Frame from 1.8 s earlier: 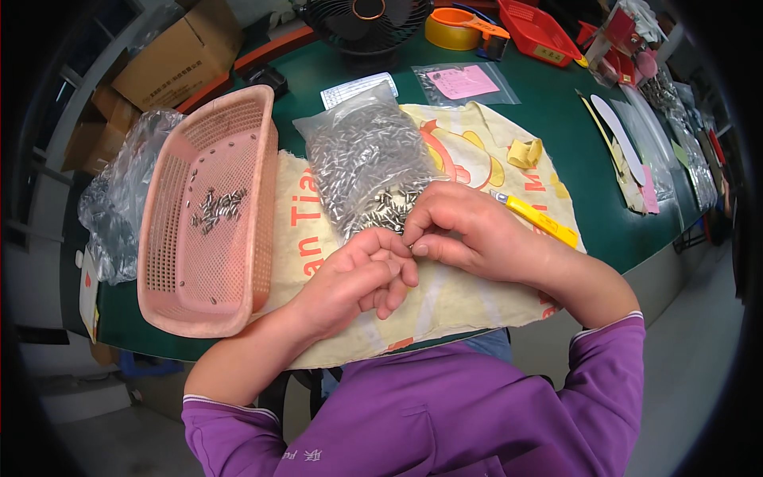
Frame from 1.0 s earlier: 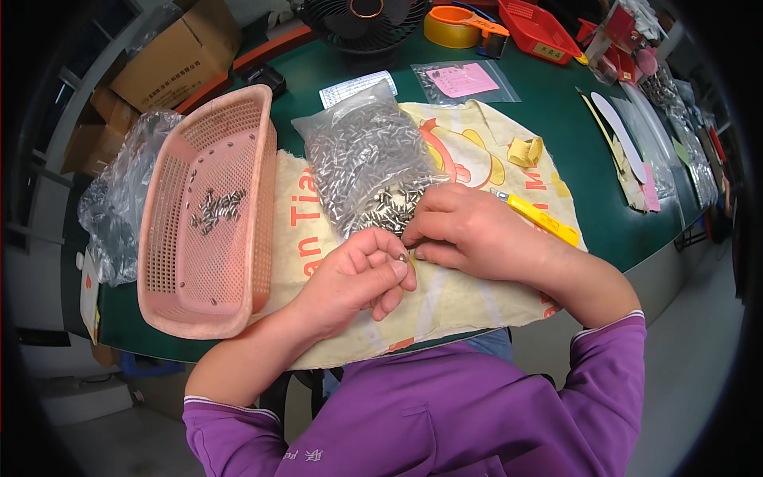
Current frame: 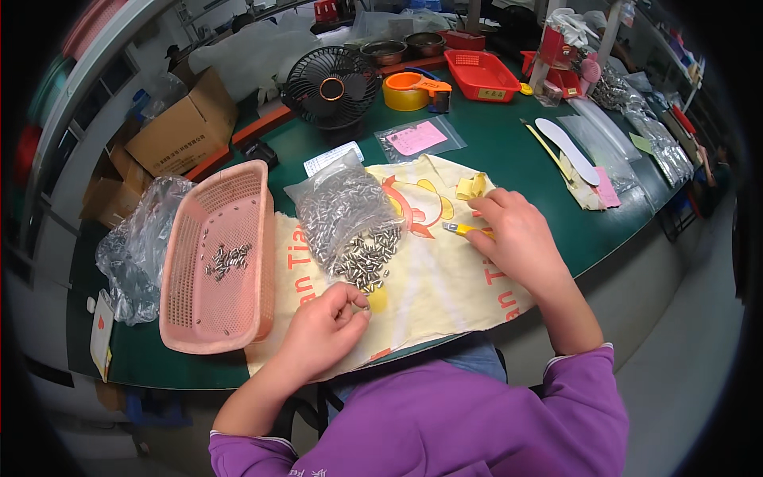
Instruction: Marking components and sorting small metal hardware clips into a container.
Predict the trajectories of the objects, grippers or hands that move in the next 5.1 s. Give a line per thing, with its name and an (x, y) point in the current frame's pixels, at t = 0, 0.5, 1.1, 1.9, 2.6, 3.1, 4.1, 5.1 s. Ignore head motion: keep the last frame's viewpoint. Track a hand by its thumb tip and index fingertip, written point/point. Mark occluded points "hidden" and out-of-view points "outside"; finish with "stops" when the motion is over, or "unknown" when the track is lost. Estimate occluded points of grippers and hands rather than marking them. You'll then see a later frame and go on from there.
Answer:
yellow utility knife: (475, 231) (471, 307) (398, 331) (399, 325) (498, 235) stops
small bunch of metal clips: (361, 309) (374, 320) (375, 324) (374, 323) hidden hidden (356, 275) (353, 269)
left hand: (365, 316)/(359, 308) (375, 332)/(370, 323) (372, 329)/(364, 332) (370, 328)/(361, 330) (342, 269)/(349, 259) (356, 276)/(365, 272) (346, 267)/(363, 268) (344, 263)/(360, 268)
right hand: (475, 233)/(476, 215) (480, 327)/(476, 297) (431, 369)/(410, 328) (438, 361)/(413, 322) (395, 270)/(396, 264) (371, 279)/(367, 269) (376, 264)/(375, 257) (389, 283)/(384, 275)

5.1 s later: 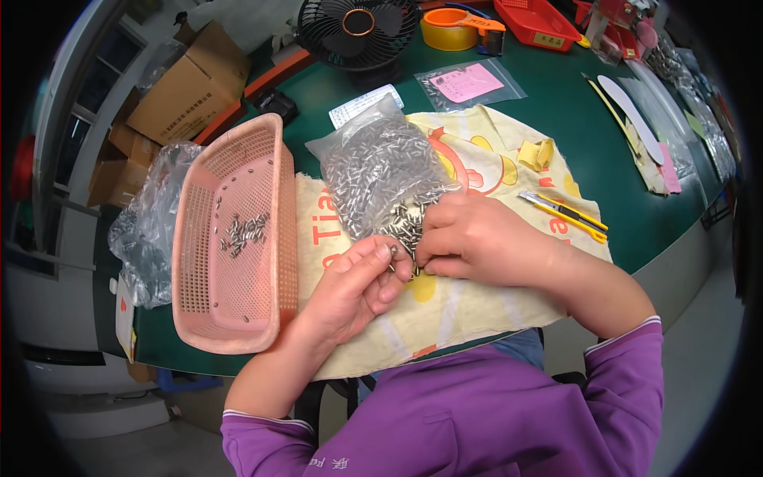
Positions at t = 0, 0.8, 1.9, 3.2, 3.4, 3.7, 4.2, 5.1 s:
left hand: (380, 244)/(401, 251) (395, 262)/(406, 256) (391, 258)/(401, 253) (405, 269)/(407, 263) (403, 268)/(406, 261) (393, 263)/(399, 249) (405, 264)/(414, 251) (397, 261)/(404, 256)
right hand: (436, 267)/(430, 257) (428, 259)/(429, 251) (424, 246)/(417, 235) (417, 270)/(409, 252) (432, 251)/(424, 235) (444, 249)/(438, 239) (418, 265)/(419, 254) (436, 241)/(429, 230)

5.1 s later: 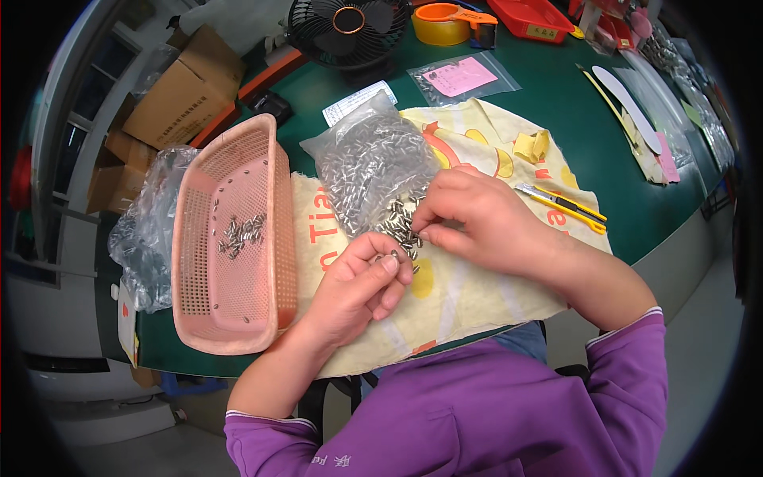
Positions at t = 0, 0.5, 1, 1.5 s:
right hand: (432, 236)/(425, 225) (433, 249)/(429, 241) (420, 258)/(412, 244) (422, 241)/(414, 230)

